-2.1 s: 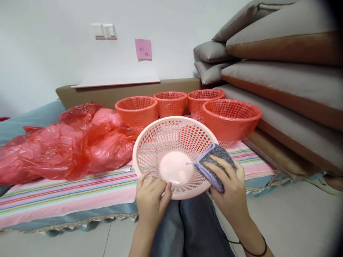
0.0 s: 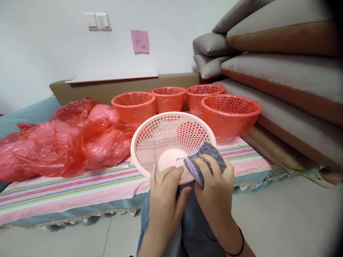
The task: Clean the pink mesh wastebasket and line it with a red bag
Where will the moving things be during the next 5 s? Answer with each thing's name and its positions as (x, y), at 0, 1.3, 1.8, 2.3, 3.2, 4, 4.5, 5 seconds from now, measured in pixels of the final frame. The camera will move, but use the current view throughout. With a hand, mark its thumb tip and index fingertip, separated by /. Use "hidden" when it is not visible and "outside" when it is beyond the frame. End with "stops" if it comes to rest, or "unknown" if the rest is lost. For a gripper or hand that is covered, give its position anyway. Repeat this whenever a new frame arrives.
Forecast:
pink mesh wastebasket: (173, 148) (174, 150) (178, 149) (176, 149) (172, 147) (169, 171) (165, 168) (161, 169)
gray and purple cleaning cloth: (205, 163) (212, 156) (213, 163) (214, 157) (209, 156) (213, 140) (182, 113) (162, 118)
left hand: (182, 185)/(184, 172) (154, 169)/(160, 181) (185, 181)/(190, 182) (173, 178)/(176, 181) (192, 185)/(192, 177) (182, 234)/(175, 213) (173, 219)/(169, 209) (183, 207)/(182, 197)
right hand: (202, 174)/(195, 160) (210, 166)/(203, 155) (210, 173)/(203, 160) (210, 169)/(203, 157) (206, 169)/(202, 156) (213, 147)/(204, 137) (186, 117)/(168, 113) (159, 124)/(149, 113)

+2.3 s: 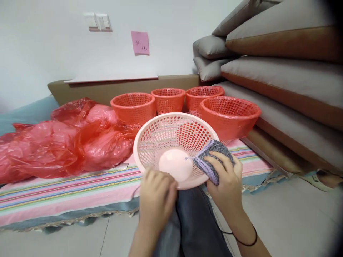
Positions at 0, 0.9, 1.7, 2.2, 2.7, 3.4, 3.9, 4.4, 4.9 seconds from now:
pink mesh wastebasket: (176, 151) (172, 149) (168, 174) (164, 170) (160, 171) (142, 174) (144, 176) (157, 184) (182, 179)
gray and purple cleaning cloth: (213, 160) (209, 159) (213, 142) (182, 115) (161, 119) (185, 150) (182, 144) (178, 134) (235, 167)
left hand: (172, 181)/(175, 184) (191, 189)/(192, 180) (181, 239)/(173, 217) (171, 223)/(167, 213) (182, 210)/(181, 200) (176, 192)/(177, 175) (167, 217)/(176, 199) (175, 251)/(186, 232) (168, 239)/(160, 192)
right hand: (209, 172)/(202, 159) (205, 172)/(201, 159) (213, 150)/(204, 139) (186, 119)/(167, 114) (159, 125)/(149, 114) (175, 149)/(171, 129) (172, 139)/(167, 123) (170, 137)/(158, 121) (227, 167)/(231, 149)

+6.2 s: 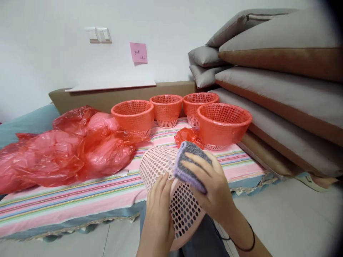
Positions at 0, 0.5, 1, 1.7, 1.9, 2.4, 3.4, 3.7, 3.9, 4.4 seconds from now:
pink mesh wastebasket: (170, 187) (176, 189) (176, 184) (179, 175) (180, 168) (178, 184) (174, 181) (174, 174) (173, 172) (174, 167)
gray and purple cleaning cloth: (193, 166) (212, 162) (197, 165) (210, 182) (213, 205) (212, 155) (204, 194) (209, 219) (206, 216) (210, 208)
left hand: (168, 203)/(173, 179) (166, 208)/(170, 186) (196, 195)/(195, 173) (197, 143)/(196, 147) (199, 140)/(197, 143) (191, 159)/(194, 155) (185, 155)/(189, 151) (184, 150)/(190, 142) (188, 169)/(209, 170) (198, 156)/(206, 161)
right hand: (189, 184)/(179, 165) (211, 160)/(206, 147) (199, 174)/(185, 162) (210, 192)/(199, 187) (210, 216)/(200, 212) (212, 157)/(204, 149) (202, 205)/(187, 200) (197, 234)/(190, 232) (195, 230)/(189, 229) (202, 218)/(193, 214)

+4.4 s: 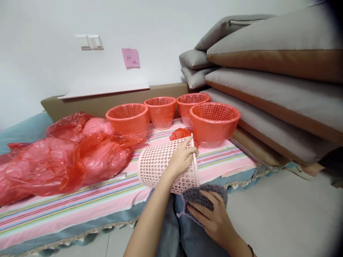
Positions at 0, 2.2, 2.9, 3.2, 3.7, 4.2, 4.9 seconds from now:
pink mesh wastebasket: (168, 166) (178, 196) (171, 196) (167, 197) (160, 182) (176, 183) (177, 181)
gray and purple cleaning cloth: (204, 201) (207, 155) (214, 186) (215, 209) (220, 217) (177, 210) (177, 214)
right hand: (196, 211)/(188, 208) (203, 161)/(201, 152) (209, 181)/(209, 166) (211, 196)/(213, 187) (216, 206)/(218, 196) (176, 248)/(174, 206) (169, 223)/(164, 200)

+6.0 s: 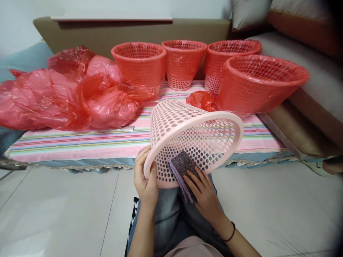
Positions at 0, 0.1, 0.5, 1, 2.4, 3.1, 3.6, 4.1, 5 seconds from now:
gray and purple cleaning cloth: (185, 173) (184, 174) (191, 169) (193, 169) (184, 184) (183, 189) (199, 188) (189, 172) (175, 152)
left hand: (154, 162)/(150, 152) (154, 162)/(150, 152) (162, 179)/(147, 174) (202, 196)/(212, 179) (202, 218)/(180, 177) (175, 168)/(169, 158) (177, 165)/(179, 164) (157, 176)/(142, 168) (153, 162)/(145, 153)
right hand: (196, 191)/(184, 176) (195, 191)/(187, 173) (204, 174)/(198, 167) (207, 177)/(197, 168) (206, 187)/(188, 168) (203, 203)/(187, 195) (210, 195)/(203, 178) unknown

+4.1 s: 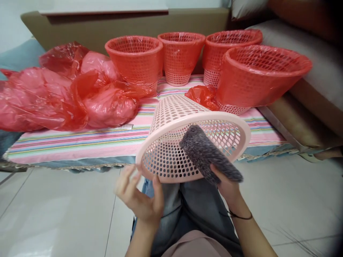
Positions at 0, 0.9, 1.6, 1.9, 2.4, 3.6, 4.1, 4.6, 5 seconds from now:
gray and purple cleaning cloth: (188, 168) (175, 149) (195, 181) (190, 182) (179, 183) (184, 189) (183, 187) (181, 188) (188, 191)
left hand: (156, 173)/(141, 167) (152, 160)/(144, 151) (152, 174)/(127, 163) (167, 183)/(163, 164) (166, 179)/(169, 175) (181, 202)/(170, 203) (179, 199)/(168, 200) (177, 194)/(175, 186) (187, 196)/(177, 189)

